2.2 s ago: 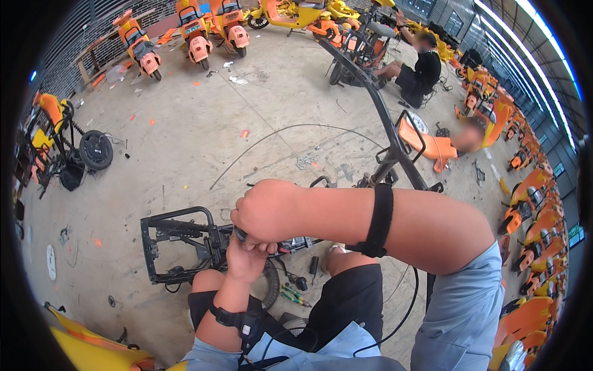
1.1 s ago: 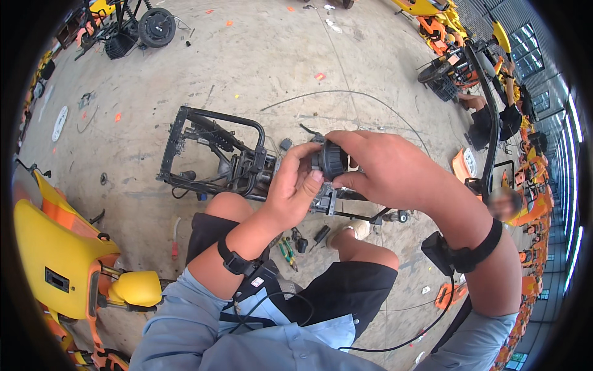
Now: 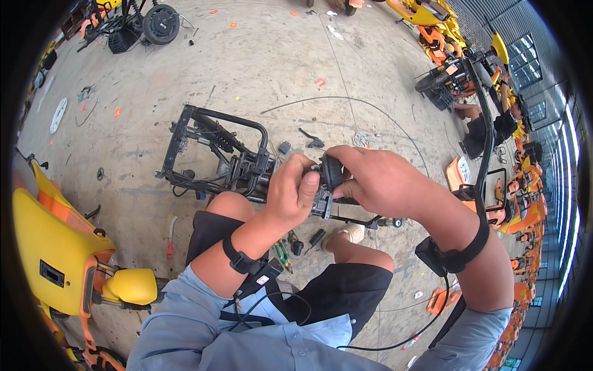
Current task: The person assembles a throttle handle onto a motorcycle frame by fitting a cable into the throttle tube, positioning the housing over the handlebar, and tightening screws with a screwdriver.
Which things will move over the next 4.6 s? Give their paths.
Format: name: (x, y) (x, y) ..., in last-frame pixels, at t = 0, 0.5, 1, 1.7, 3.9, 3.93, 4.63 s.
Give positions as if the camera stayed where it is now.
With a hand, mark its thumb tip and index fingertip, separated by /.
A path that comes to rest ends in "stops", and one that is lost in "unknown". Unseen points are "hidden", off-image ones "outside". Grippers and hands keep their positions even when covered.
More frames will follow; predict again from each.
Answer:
left hand: (319, 174)/(311, 171) (315, 171)/(310, 175) (312, 170)/(311, 178) (294, 154)/(314, 173) (316, 165)/(321, 155) (321, 168)/(323, 152) (319, 176)/(314, 152)
right hand: (342, 194)/(337, 158) (342, 196)/(337, 160) (343, 197)/(333, 160) (341, 186)/(344, 167) (348, 171)/(349, 157) (349, 171)/(351, 156) (341, 192)/(356, 170)

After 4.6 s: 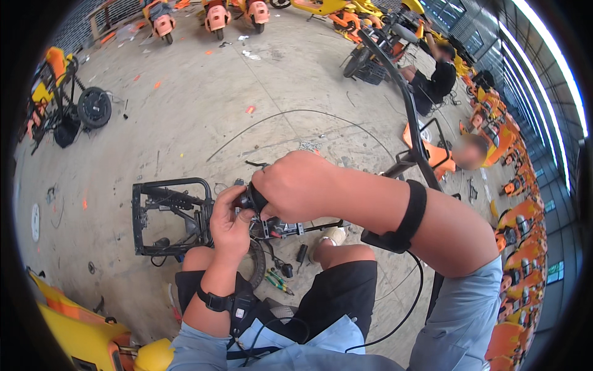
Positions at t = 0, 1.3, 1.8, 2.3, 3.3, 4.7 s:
black round plastic throttle housing: (253, 198) (258, 193) (252, 194) (246, 189) (230, 204) (242, 205)
left hand: (254, 209)/(242, 189) (252, 200)/(248, 189) (238, 202)/(247, 194) (240, 199)/(235, 186) (248, 216)/(217, 190) (257, 217)/(232, 185)
right hand: (273, 217)/(279, 191) (275, 205)/(277, 180) (269, 195)/(267, 182) (267, 201)/(255, 173) (253, 210)/(241, 199) (258, 219)/(261, 196)

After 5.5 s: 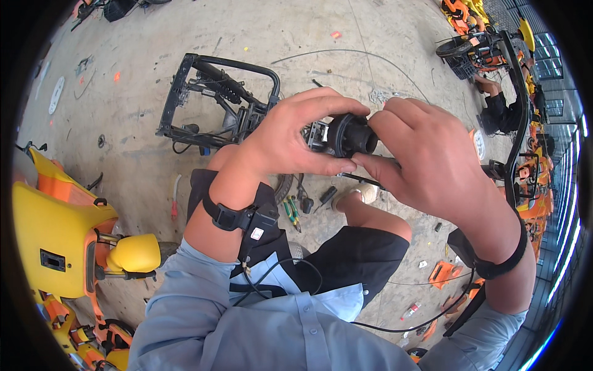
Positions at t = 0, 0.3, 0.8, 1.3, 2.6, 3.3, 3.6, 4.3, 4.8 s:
black round plastic throttle housing: (351, 136) (347, 152) (343, 157) (354, 129) (354, 135) (352, 139) (352, 141) (353, 145) (353, 146)
left hand: (344, 172)/(357, 112) (344, 179)/(361, 132) (342, 171)/(361, 136) (359, 168)/(362, 97) (364, 176)/(354, 109) (363, 160)/(346, 124) (354, 139)/(345, 128) (337, 107)/(344, 149) (339, 103)/(346, 158)
right hand: (372, 163)/(387, 137) (373, 181)/(380, 155) (386, 175)/(375, 152) (392, 152)/(395, 117) (392, 154)/(386, 125) (382, 155)/(393, 138) (380, 158)/(393, 143) (382, 155)/(392, 143) (386, 162)/(395, 147)

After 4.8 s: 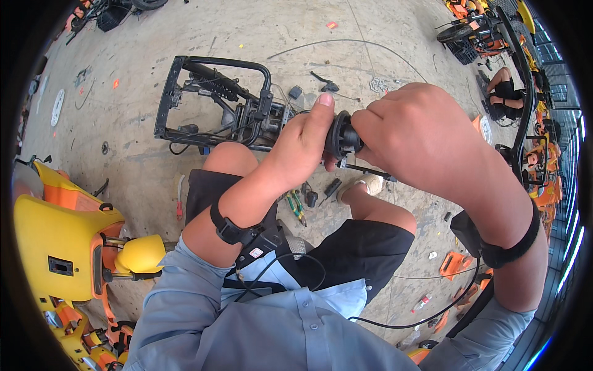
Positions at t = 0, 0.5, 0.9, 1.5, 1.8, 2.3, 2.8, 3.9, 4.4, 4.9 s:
black round plastic throttle housing: (341, 135) (339, 138) (338, 141) (337, 144) (337, 146) (331, 146) (344, 104) (352, 105) (351, 109) (346, 117)
left hand: (323, 91)/(336, 149) (328, 98)/(345, 147) (330, 104)/(342, 148) (332, 113)/(349, 150) (335, 118)/(349, 151) (344, 132)/(346, 161) (317, 90)/(345, 104) (338, 119)/(340, 84) (327, 103)/(340, 89) (317, 89)/(344, 102)
right hand: (378, 150)/(386, 134) (376, 146)/(382, 138) (374, 154)/(381, 144) (373, 158)/(375, 147) (372, 159)/(375, 148) (365, 164)/(368, 154) (386, 102)/(401, 86) (382, 121)/(390, 103) (379, 124)/(386, 102) (379, 127)/(381, 108)

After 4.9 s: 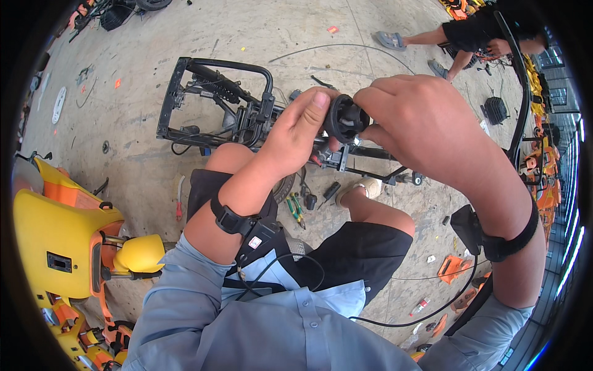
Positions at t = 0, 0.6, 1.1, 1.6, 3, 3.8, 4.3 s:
black round plastic throttle housing: (347, 119) (341, 127) (336, 135) (351, 133) (352, 104) (352, 106) (308, 75)
left hand: (319, 92)/(345, 105) (321, 87)/(340, 125) (331, 98)/(338, 142) (336, 103)/(355, 133) (346, 116)/(350, 83) (342, 120)/(351, 85) (312, 97)/(306, 54)
right hand: (378, 129)/(380, 111) (377, 138)/(373, 118) (369, 141)/(364, 129) (378, 118)/(374, 101) (375, 124)/(383, 105) (371, 125)/(389, 109) (375, 103)/(401, 108)

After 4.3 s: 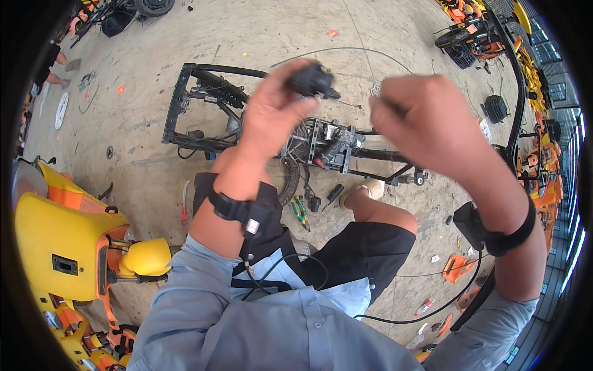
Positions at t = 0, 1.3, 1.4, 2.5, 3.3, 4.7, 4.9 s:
black round plastic throttle housing: (312, 81) (336, 96) (337, 96) (327, 88) (339, 99) (341, 116) (345, 120)
left hand: (316, 101)/(310, 61) (305, 86)/(345, 89) (306, 87)/(346, 89) (318, 97)/(317, 77) (317, 87)/(334, 91) (321, 96)/(338, 104) (328, 104)/(342, 109)
right hand: (376, 106)/(401, 110) (368, 119)/(382, 106) (367, 117)/(380, 104) (365, 97)/(372, 94) (374, 114)/(377, 106) (379, 143)/(380, 144) (377, 146)/(376, 147)

